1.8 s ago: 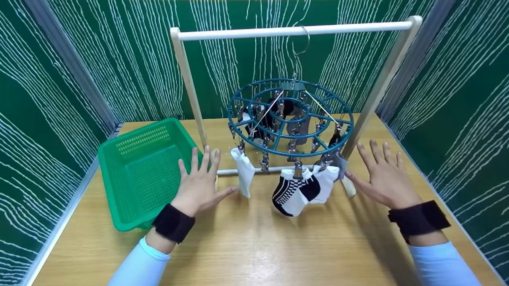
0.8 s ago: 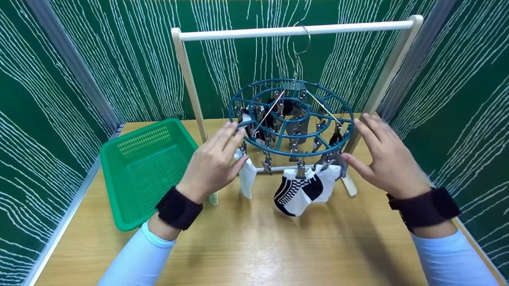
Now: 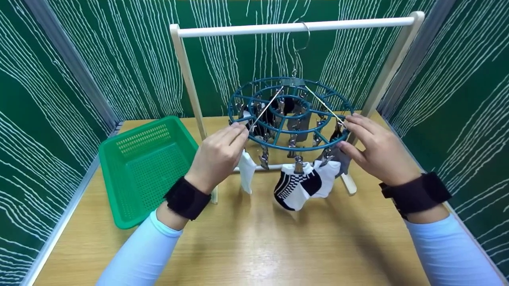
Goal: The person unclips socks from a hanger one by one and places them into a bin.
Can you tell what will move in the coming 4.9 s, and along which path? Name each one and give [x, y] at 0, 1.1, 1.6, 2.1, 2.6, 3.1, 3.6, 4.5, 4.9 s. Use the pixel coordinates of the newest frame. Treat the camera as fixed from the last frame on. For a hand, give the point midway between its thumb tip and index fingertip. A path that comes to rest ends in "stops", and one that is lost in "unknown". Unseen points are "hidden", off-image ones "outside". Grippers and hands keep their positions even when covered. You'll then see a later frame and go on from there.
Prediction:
black and white checkered sock: [297, 188] [297, 188] [297, 188] [297, 188] [297, 188] [297, 188] [297, 188] [297, 188] [279, 187]
left hand: [257, 133] [271, 139] [271, 139] [273, 139] [274, 139] [273, 140] [265, 154] [289, 179] [294, 183]
right hand: [351, 133] [347, 137] [341, 150] [309, 165] [299, 159] stops

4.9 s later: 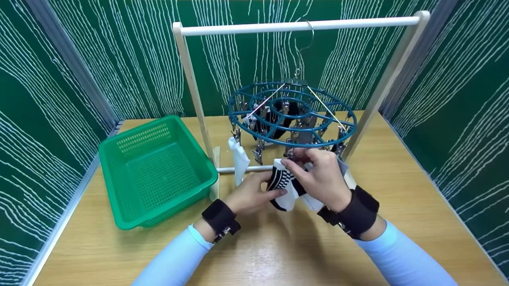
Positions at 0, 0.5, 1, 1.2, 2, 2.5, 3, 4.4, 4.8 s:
black and white checkered sock: [285, 186] [280, 189] [275, 188] [269, 188] [239, 188] [198, 168] [163, 151] [178, 157] [185, 160]
left hand: [296, 183] [292, 186] [283, 189] [279, 190] [245, 190] [202, 169] [173, 152] [177, 155] [190, 165]

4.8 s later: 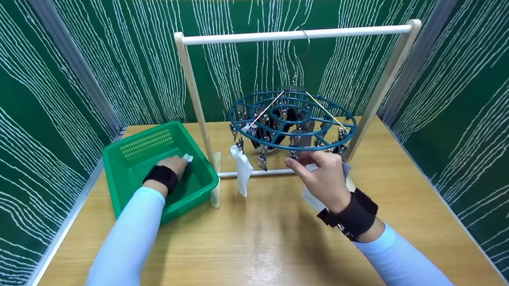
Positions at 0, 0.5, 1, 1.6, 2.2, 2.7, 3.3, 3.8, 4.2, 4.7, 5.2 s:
black and white checkered sock: [185, 165] [186, 175] [171, 181] stops
left hand: [191, 170] [195, 181] [189, 151] [186, 113] [227, 112] [271, 138] [280, 142] [275, 141] [271, 140] [268, 139] [263, 137]
right hand: [301, 158] [300, 159] [299, 159] [299, 159] [300, 160] [299, 160] [296, 161] [302, 164] [329, 148] [340, 141] [339, 142]

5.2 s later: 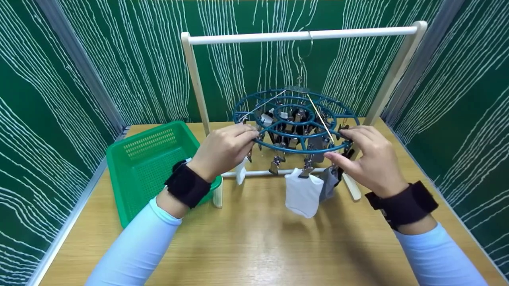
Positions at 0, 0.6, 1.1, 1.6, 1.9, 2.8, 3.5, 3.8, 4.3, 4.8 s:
left hand: [267, 136] [284, 144] [281, 144] [281, 146] [281, 145] [278, 144] [269, 161] [276, 173] [289, 180] [297, 185]
right hand: [343, 142] [336, 147] [335, 143] [322, 168] [308, 170] [299, 163] stops

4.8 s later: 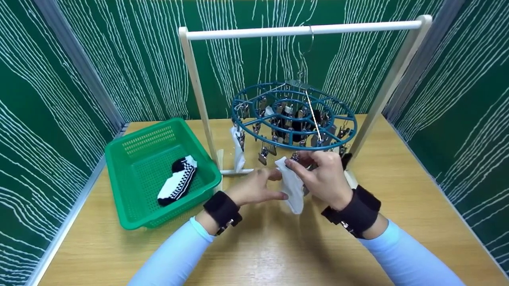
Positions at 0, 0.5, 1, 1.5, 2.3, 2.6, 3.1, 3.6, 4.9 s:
plain white sock: [293, 188] [287, 187] [282, 186] [266, 183] [229, 175] [202, 164] [176, 151] [172, 159] [172, 184]
left hand: [297, 183] [297, 181] [289, 180] [276, 172] [239, 160] [212, 148] [184, 137] [180, 147] [192, 172]

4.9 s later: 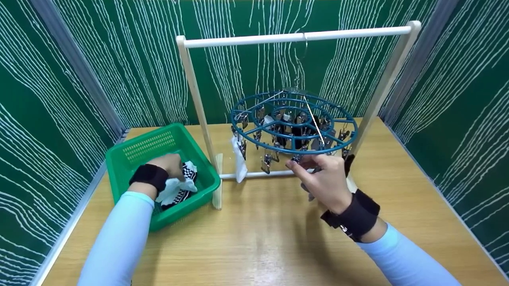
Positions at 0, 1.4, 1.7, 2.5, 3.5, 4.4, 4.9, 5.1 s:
plain white sock: [173, 188] hidden [158, 190] stops
left hand: [192, 177] [242, 125] [266, 136] [277, 143] [268, 140] [252, 131] [269, 139] [270, 139]
right hand: [302, 163] [301, 163] [301, 163] [299, 162] [341, 141] [340, 148] stops

